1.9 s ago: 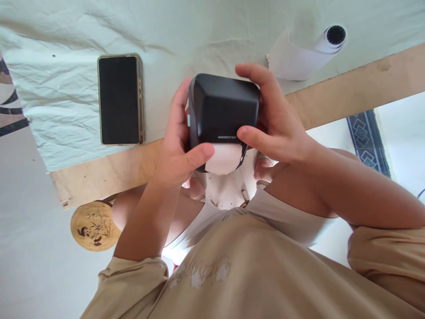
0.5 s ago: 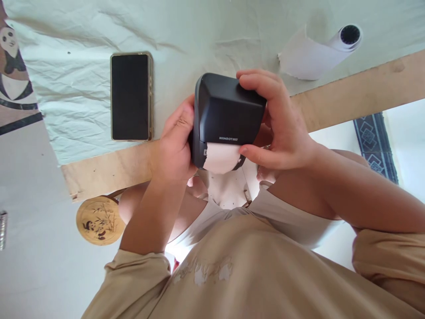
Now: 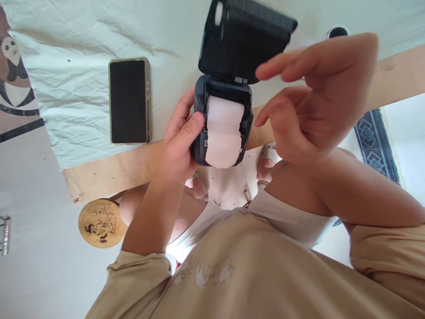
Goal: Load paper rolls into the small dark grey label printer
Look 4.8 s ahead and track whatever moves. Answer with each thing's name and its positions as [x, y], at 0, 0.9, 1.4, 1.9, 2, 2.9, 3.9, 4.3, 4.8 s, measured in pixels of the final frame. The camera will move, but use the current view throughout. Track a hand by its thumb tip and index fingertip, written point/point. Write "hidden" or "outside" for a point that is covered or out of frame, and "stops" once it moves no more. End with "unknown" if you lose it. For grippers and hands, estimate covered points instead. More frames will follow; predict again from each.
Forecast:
white paper roll with small core: [224, 120] [243, 124] [326, 63] [270, 86] stops
thin white paper roll with wide black core: [336, 34] [336, 34] [336, 34] [336, 34] [336, 34] hidden [306, 68] [305, 71] [312, 62]
left hand: [200, 110]/[208, 89] [212, 115]/[221, 95] [197, 103]/[195, 86] [196, 107]/[199, 89] [197, 108]/[200, 89] [200, 107]/[202, 88] [201, 107]/[204, 88] stops
right hand: [275, 97]/[263, 86] [247, 137]/[243, 101] [321, 62]/[303, 29] [260, 112]/[269, 65] [262, 110]/[273, 60] unknown

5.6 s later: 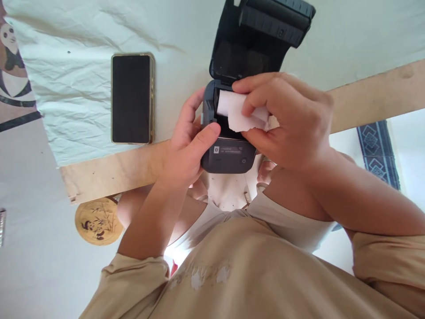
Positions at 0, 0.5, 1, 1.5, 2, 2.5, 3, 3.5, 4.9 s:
dark grey label printer: [229, 126] [229, 126] [233, 126] [233, 125] [236, 132] [234, 129] [230, 130] [228, 124] [233, 128]
thin white paper roll with wide black core: [240, 108] [229, 126] [235, 134] [235, 153] [232, 169] [231, 165] [228, 165] [229, 147] hidden
left hand: [218, 120]/[215, 93] [226, 133]/[213, 93] [230, 145]/[211, 91] [230, 149]/[214, 93] [225, 144]/[223, 107] [208, 122]/[223, 104] [196, 110]/[221, 106] [200, 109]/[219, 107] [206, 108]/[225, 101]
right hand: [255, 120]/[246, 118] [232, 157]/[235, 146] unknown

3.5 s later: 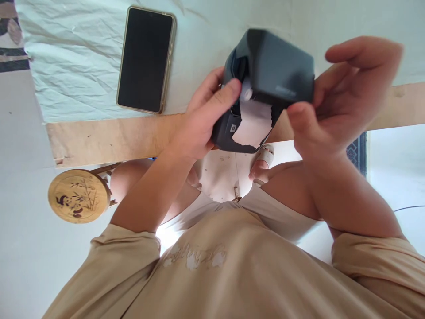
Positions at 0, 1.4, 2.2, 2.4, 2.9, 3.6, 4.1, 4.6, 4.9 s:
white paper roll with small core: [306, 79] [306, 79] [306, 79] [301, 80] [309, 80] [273, 82] [260, 95] [257, 103] [258, 105]
thin white paper roll with wide black core: [253, 120] hidden [366, 54] stops
left hand: [234, 73]/[247, 79] [237, 76]/[253, 75] [228, 63]/[248, 71] [231, 64]/[246, 66] [232, 68]/[242, 64] [244, 69]/[246, 66] [242, 76]/[246, 67] [256, 115]/[243, 58] [254, 114]/[245, 60]

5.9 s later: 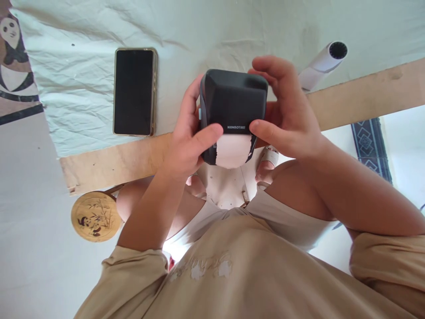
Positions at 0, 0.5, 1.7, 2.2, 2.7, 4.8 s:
white paper roll with small core: [233, 150] [231, 151] [235, 116] [240, 125] [327, 82] hidden
thin white paper roll with wide black core: [324, 64] [324, 64] [324, 64] [324, 64] [324, 64] [252, 104]
left hand: [218, 127]/[216, 82] [212, 107]/[220, 86] [210, 103]/[232, 99] [221, 104]/[238, 105] [211, 97]/[229, 105] [212, 97]/[225, 100]
right hand: [249, 127]/[247, 71] [242, 131]/[242, 75] [247, 107]/[241, 100] [241, 132]/[244, 116] [337, 60]/[317, 48] [246, 111]/[246, 98]

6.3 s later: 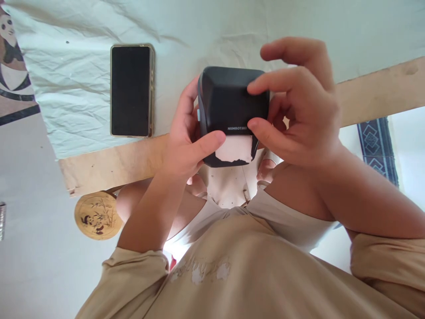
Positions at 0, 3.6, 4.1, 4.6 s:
dark grey label printer: [232, 116] [220, 127] stops
thin white paper roll with wide black core: [234, 148] [217, 134] stops
left hand: [229, 129]/[219, 87] [181, 120]/[198, 99] [183, 105]/[214, 106] [178, 108]/[205, 108]
right hand: [255, 123]/[247, 94] [238, 124]/[228, 90] [243, 129]/[228, 86] [241, 127]/[228, 86]

